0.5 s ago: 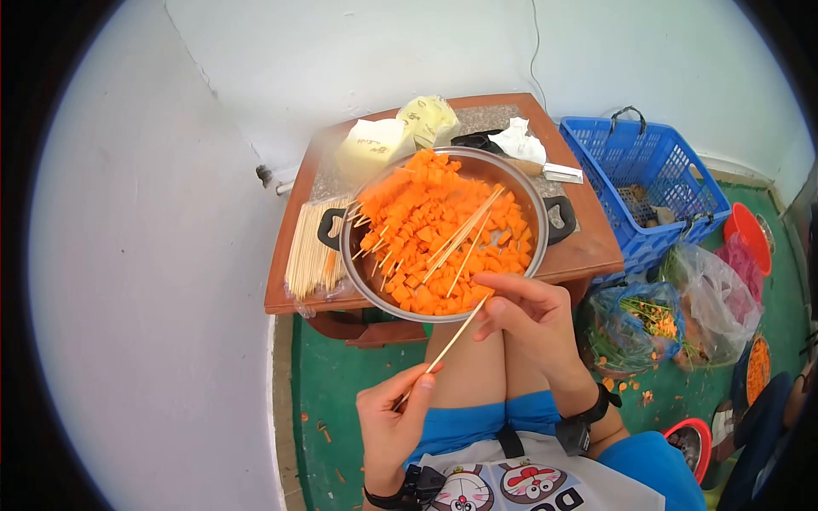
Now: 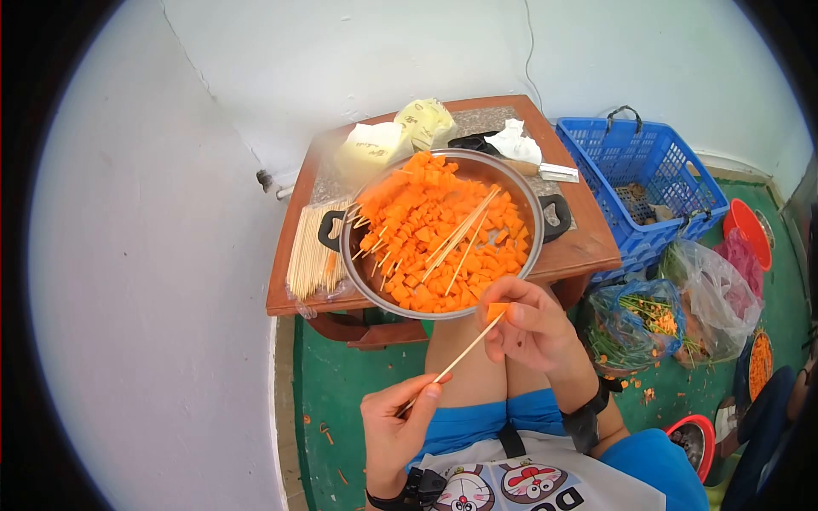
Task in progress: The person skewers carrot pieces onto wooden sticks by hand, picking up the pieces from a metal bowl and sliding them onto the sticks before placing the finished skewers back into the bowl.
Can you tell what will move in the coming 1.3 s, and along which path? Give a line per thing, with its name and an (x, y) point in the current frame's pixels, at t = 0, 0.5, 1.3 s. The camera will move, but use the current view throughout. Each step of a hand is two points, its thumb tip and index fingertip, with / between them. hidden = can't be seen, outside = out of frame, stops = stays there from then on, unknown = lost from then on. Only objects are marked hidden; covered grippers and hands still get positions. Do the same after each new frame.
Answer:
orange carrot piece: (497, 312) (511, 311) (516, 315)
right hand: (519, 308)/(488, 295) (530, 304)/(493, 294) (531, 323)/(508, 306)

